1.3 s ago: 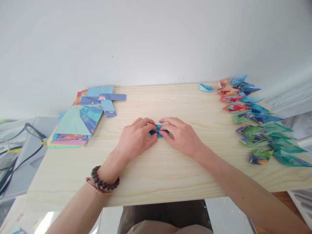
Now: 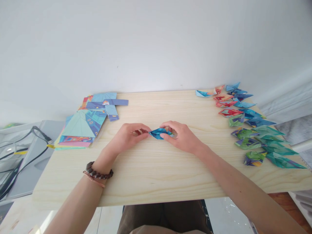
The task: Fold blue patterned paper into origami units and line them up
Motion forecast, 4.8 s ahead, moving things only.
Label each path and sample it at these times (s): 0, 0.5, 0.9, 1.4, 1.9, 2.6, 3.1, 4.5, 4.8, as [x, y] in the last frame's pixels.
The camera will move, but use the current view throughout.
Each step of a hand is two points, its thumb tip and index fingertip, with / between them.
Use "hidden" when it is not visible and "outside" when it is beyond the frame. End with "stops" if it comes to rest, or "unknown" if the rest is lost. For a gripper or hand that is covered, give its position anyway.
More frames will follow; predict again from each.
bright blue origami boat: [159, 133] [161, 136] [160, 130] [156, 128] [157, 127] [159, 127] [158, 129] [204, 98] [204, 96]
left hand: [150, 135]/[151, 133] [152, 135]/[156, 131] [148, 131]/[150, 129] [147, 129]/[149, 127] [144, 129]/[146, 124] [146, 129]/[148, 128] [147, 128]/[149, 128] [195, 98]/[193, 99] [195, 96]/[193, 97]
right hand: [165, 135]/[161, 129] [166, 136]/[161, 133] [167, 135]/[164, 121] [167, 130]/[164, 126] [167, 131]/[164, 125] [169, 129]/[168, 121] [169, 129]/[167, 125] [178, 131]/[180, 133] [178, 131]/[180, 133]

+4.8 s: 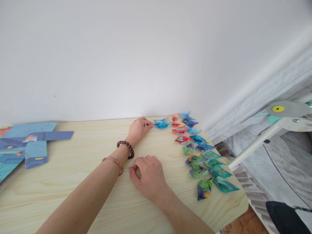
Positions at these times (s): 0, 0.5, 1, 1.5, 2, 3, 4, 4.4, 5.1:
left hand: [154, 125]/[153, 126] [150, 124]/[154, 117] [154, 118]/[155, 117] [155, 123]/[154, 121] [157, 128]/[159, 126] [155, 124]/[157, 123] [155, 127]/[155, 118] [131, 162]/[138, 151] outside
right hand: [133, 169]/[136, 171] [133, 169]/[135, 171] [133, 170]/[135, 172] [133, 170]/[136, 172] [133, 169]/[136, 171] [132, 170]/[135, 172] [133, 169]/[136, 171] [134, 167]/[136, 171] [117, 158]/[121, 162]

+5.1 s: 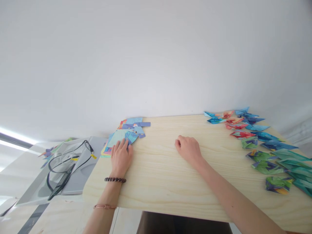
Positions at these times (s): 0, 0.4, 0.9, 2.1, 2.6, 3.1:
blue and mint patterned paper sheet: [122, 137] [122, 139] [167, 147] [173, 147] [171, 153] [173, 154]
left hand: [130, 146]/[129, 141] [125, 146]/[124, 144] [161, 139]/[160, 136] [166, 147]/[168, 147] [167, 148]/[168, 148] [159, 150]/[169, 149]
right hand: [179, 141]/[181, 145] [179, 141]/[181, 146] [176, 149]/[175, 134] [180, 157]/[172, 148] [180, 156]/[170, 152] [181, 156]/[170, 152]

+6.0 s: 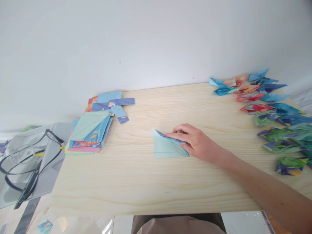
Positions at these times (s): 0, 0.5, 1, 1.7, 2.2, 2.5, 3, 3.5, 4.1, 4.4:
right hand: [182, 140]/[166, 136] [182, 141]/[166, 136] [182, 141]/[166, 136] [182, 138]/[172, 133] [182, 145]/[168, 147] [182, 146]/[168, 148] [186, 142]/[170, 149] [186, 143]/[169, 151] [180, 148]/[165, 153] [184, 143]/[167, 145]

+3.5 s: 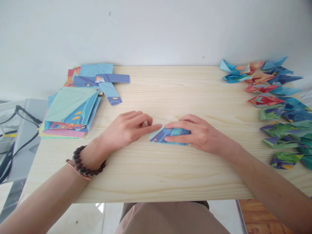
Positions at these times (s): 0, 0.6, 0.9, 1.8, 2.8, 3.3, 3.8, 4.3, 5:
left hand: [148, 128]/[162, 126] [151, 134]/[158, 125] [151, 134]/[157, 125] [146, 136]/[158, 129] [148, 138]/[159, 135] [149, 139]/[157, 138] [148, 140]/[158, 139] [146, 140]/[158, 138] [142, 141]/[158, 138]
right hand: [187, 133]/[167, 140] [180, 138]/[163, 142] [185, 133]/[166, 134] [184, 132]/[166, 136] [183, 133]/[165, 138] [182, 134]/[166, 139] stops

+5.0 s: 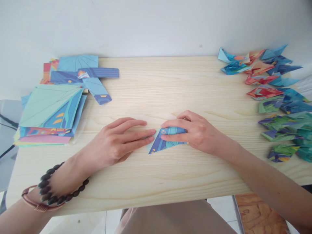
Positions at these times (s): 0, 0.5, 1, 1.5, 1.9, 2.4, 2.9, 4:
right hand: [178, 134]/[163, 139] [189, 128]/[169, 134] [161, 124]/[165, 125] [163, 128]/[167, 129] [166, 127]/[169, 128] [170, 127]/[172, 127] [171, 125]/[175, 127] [184, 123]/[187, 124]

